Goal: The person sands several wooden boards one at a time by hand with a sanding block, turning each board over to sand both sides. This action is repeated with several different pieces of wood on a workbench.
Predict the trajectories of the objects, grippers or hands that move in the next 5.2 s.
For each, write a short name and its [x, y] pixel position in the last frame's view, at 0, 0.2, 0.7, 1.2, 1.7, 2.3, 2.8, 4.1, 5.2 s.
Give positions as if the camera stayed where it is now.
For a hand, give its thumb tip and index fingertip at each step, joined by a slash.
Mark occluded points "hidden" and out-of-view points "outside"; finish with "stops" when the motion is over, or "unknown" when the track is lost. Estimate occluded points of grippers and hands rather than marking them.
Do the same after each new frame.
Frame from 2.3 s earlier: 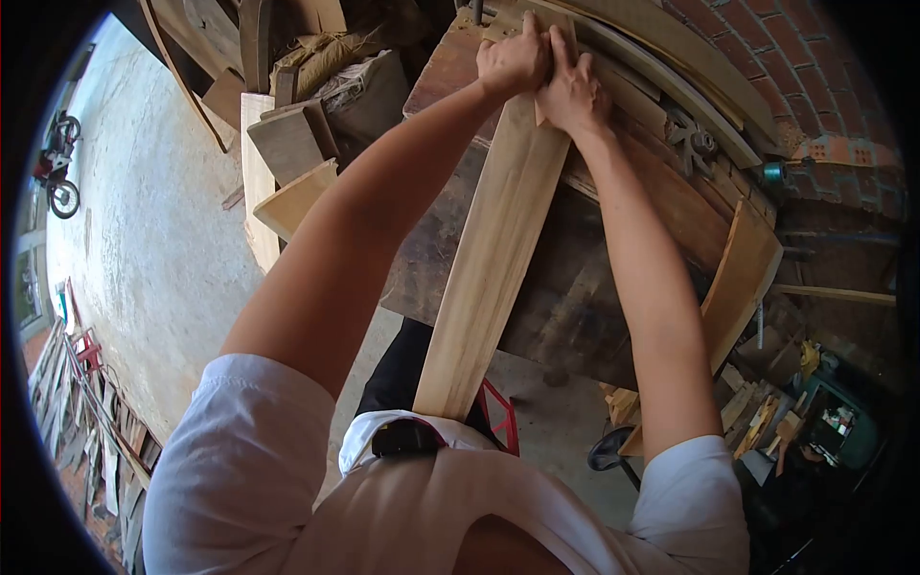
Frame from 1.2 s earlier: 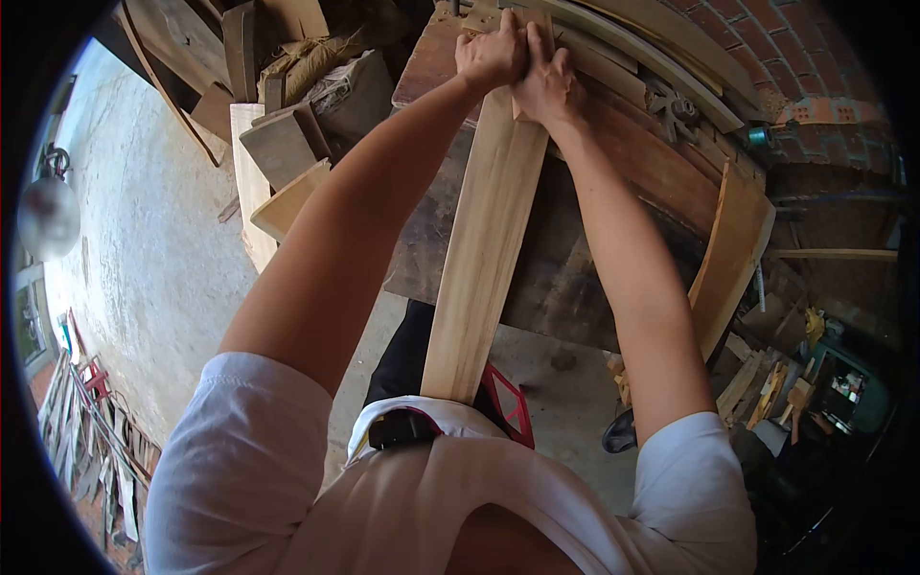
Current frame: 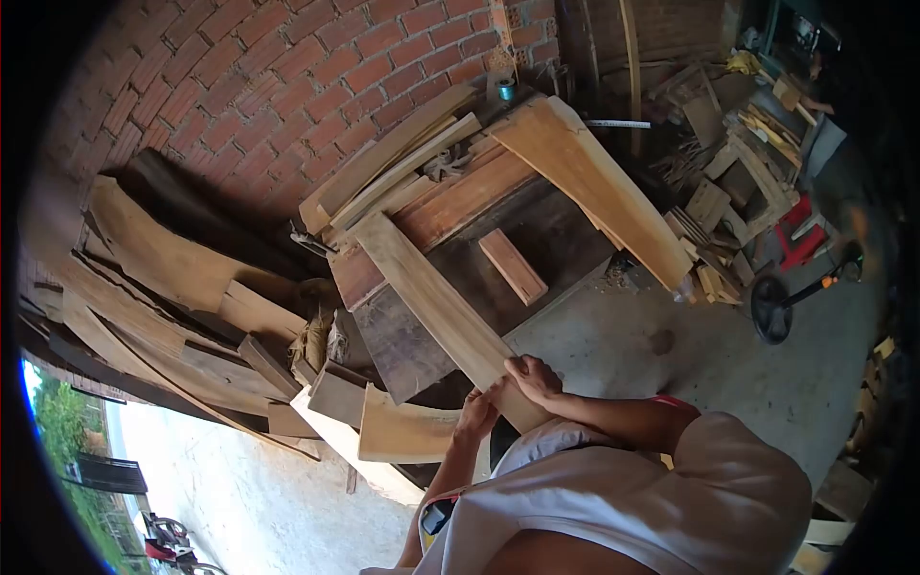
wooden sanding block: [513, 266] [513, 266] [513, 266] [513, 266] [513, 266] [513, 266] [513, 266] [509, 265] [399, 257]
narrow pale streaked wooden board: [438, 309] [459, 269] [605, 188] [591, 165] [591, 159] [599, 170] stops
wide tan wooden board: [395, 148] [395, 148] [395, 148] [395, 148] [400, 136] [392, 156] [395, 282] [437, 303] [436, 292]
left hand: [496, 382]/[499, 375] [535, 379]/[538, 366] [520, 369]/[523, 360] [409, 267]/[408, 255] [368, 195]/[349, 163] [377, 216]/[351, 186] [444, 373]/[407, 362] [454, 357]/[457, 373] [394, 259]/[375, 260]
right hand: [508, 358]/[522, 365] [551, 341]/[553, 352] [660, 221]/[663, 236] [581, 219]/[593, 188] [579, 231]/[594, 188] [580, 232]/[592, 186] [583, 235]/[590, 200] [506, 284]/[518, 245] [407, 278]/[383, 243]

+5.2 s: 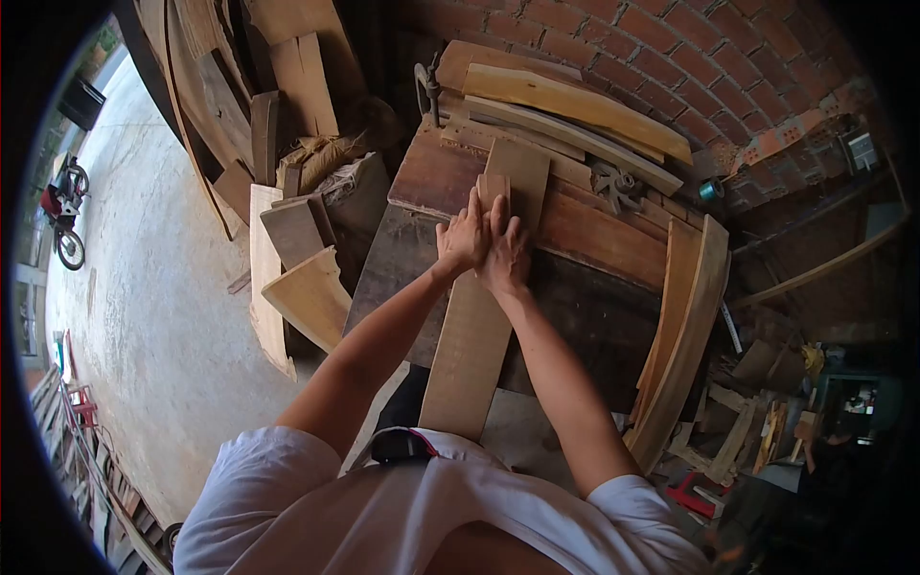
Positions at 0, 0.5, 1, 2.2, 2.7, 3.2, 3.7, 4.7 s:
wooden sanding block: [493, 216] [492, 224] [505, 270] [488, 215] [479, 233] [482, 291] [540, 186] [539, 167]
left hand: [489, 217]/[469, 189] [491, 229]/[467, 195] [501, 276]/[480, 238] [487, 214]/[464, 185] [476, 233]/[454, 202] [479, 298]/[456, 260] [540, 180]/[524, 152] [543, 162]/[528, 140]
right hand: [479, 249]/[500, 197] [476, 254]/[503, 210] [487, 302]/[514, 260] [478, 237]/[499, 194] [464, 262]/[489, 218] [474, 322]/[495, 278] [520, 205]/[548, 167] [519, 189]/[549, 151]

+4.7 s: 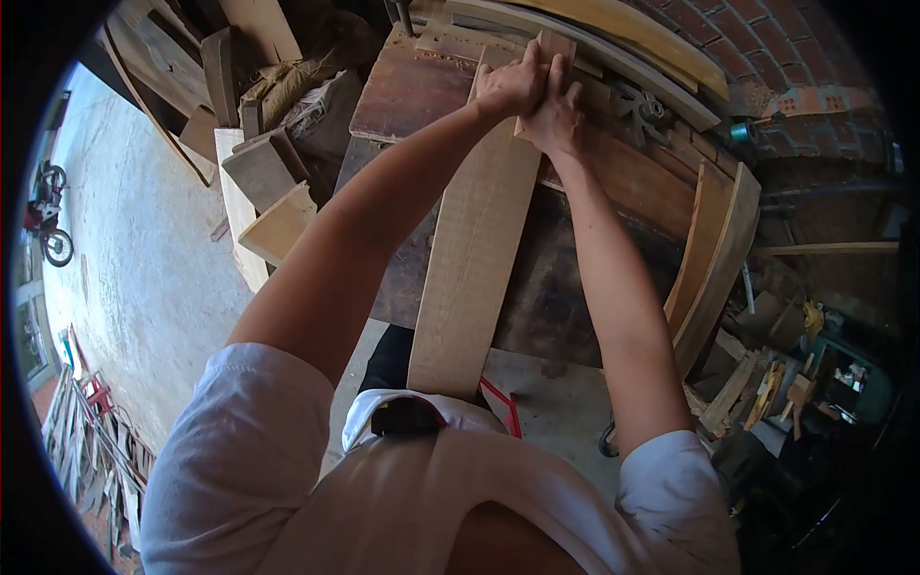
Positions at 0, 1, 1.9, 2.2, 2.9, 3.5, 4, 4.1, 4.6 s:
wooden sanding block: [546, 83] [490, 75] [530, 112] [545, 92] [580, 338] stops
wide tan wooden board: [480, 218] [480, 218] [480, 218] [480, 218] [474, 234] [480, 235] [463, 240] [475, 236] [461, 222]
left hand: [552, 77]/[531, 50] [485, 60]/[464, 38] [527, 107]/[509, 68] [546, 86]/[528, 53] [417, 355]/[391, 320] [456, 375]/[423, 330] [436, 388]/[444, 357] [444, 382]/[455, 353] [414, 372]/[414, 368]
right hand: [518, 110]/[559, 64] [468, 92]/[495, 46] [502, 145]/[536, 90] [516, 113]/[557, 69] [558, 359]/[602, 341] [453, 430]/[485, 405] [465, 385]/[507, 360] [472, 379]/[503, 352] [466, 368]/[490, 348]

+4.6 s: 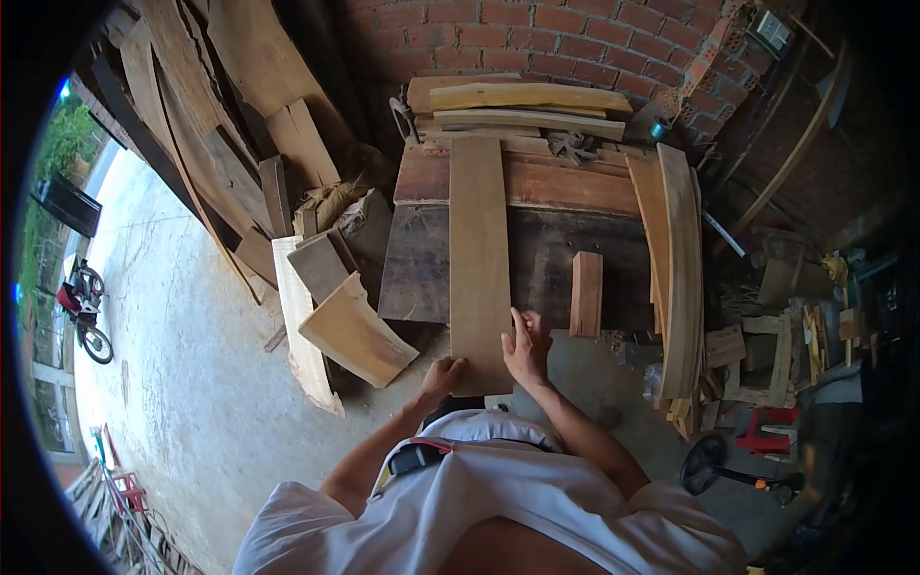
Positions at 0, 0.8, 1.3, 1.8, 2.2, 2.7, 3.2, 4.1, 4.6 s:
wooden sanding block: [586, 295] [476, 299] [461, 147] [471, 235] [482, 250] [495, 162] [481, 302] [473, 296] [457, 184]
left hand: [464, 359]/[464, 366] [475, 297]/[449, 280] [456, 137]/[439, 131] [473, 234]/[447, 214] [483, 250]/[458, 226] [492, 153]/[477, 145] [485, 307]/[453, 283] [476, 298]/[447, 275] [454, 180]/[435, 168]
right hand: [504, 338]/[516, 310] [476, 316]/[484, 283] [448, 151]/[460, 128] [468, 248]/[477, 217] [481, 271]/[490, 231] [486, 172]/[497, 142] [487, 329]/[490, 287] [476, 325]/[481, 281] [454, 199]/[460, 165]

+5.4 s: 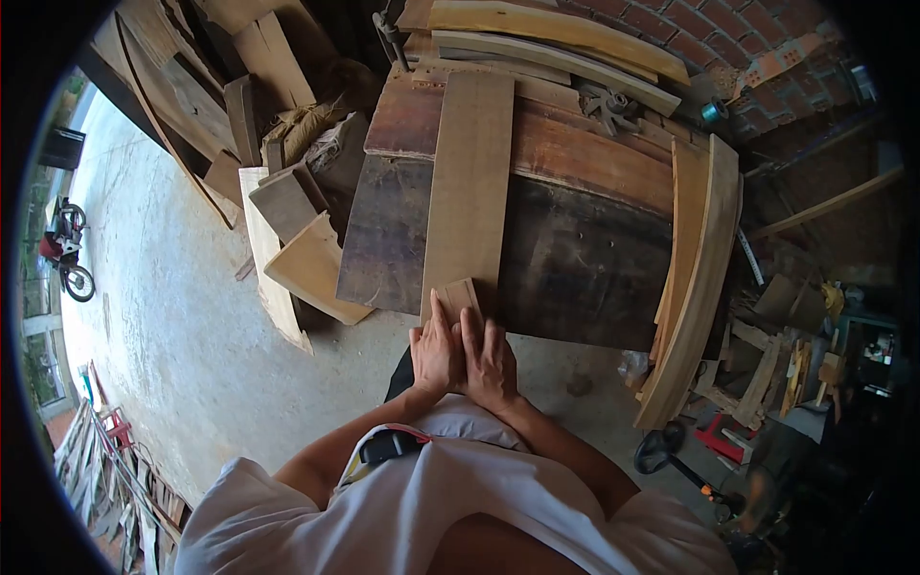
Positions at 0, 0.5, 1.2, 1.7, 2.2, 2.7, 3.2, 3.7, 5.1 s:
wooden sanding block: [460, 323] [507, 114] [466, 267] [506, 114] [442, 288] [456, 88] [557, 308] [601, 306] [601, 306]
left hand: [463, 320]/[429, 286] [506, 101]/[491, 79] [468, 268]/[440, 231] [508, 103]/[487, 78] [443, 289]/[413, 256] [458, 80]/[438, 67] [453, 337]/[427, 301] [419, 365]/[422, 353] [438, 328]/[420, 299]
right hand: [461, 349]/[473, 306] [493, 124]/[518, 86] [464, 296]/[482, 253] [493, 128]/[519, 91] [445, 316]/[454, 270] [445, 109]/[466, 70] [539, 335]/[577, 302] [503, 321]/[520, 283] [482, 253]/[509, 244]

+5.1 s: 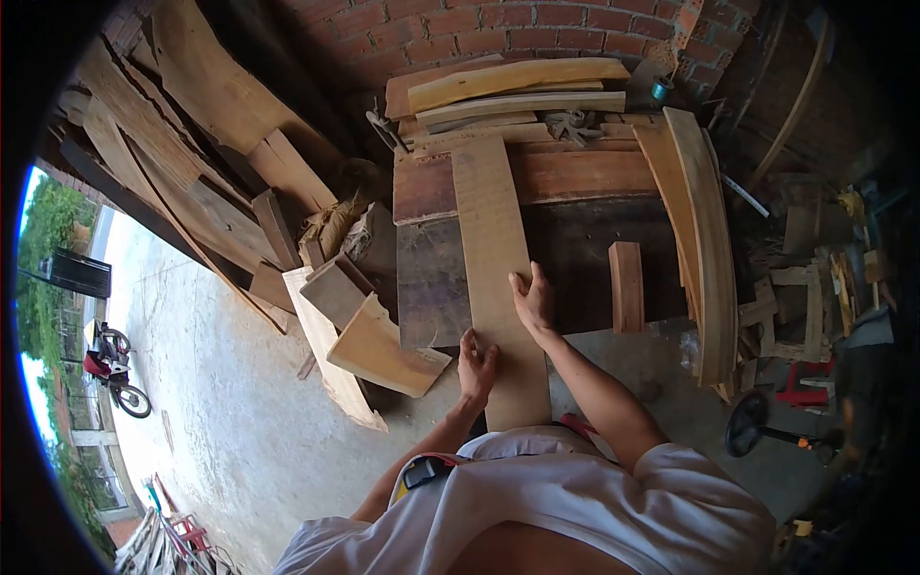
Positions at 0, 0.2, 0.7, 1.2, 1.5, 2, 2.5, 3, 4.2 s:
wooden sanding block: [625, 286] [625, 286] [625, 283] [506, 295] [467, 177] [477, 197] [498, 226] [494, 161] [500, 266]
left hand: [494, 347]/[472, 329] [494, 334]/[471, 314] [497, 350]/[479, 317] [509, 306]/[477, 282] [467, 184]/[444, 170] [479, 205]/[451, 188] [499, 238]/[469, 212] [491, 162]/[470, 141] [502, 283]/[470, 251]
right hand: [511, 274]/[531, 261] [512, 265]/[531, 250] [611, 300]/[635, 264] [506, 313]/[508, 273] [465, 190]/[466, 156] [475, 217]/[474, 181] [497, 254]/[496, 207] [487, 180]/[489, 143] [502, 294]/[499, 250]

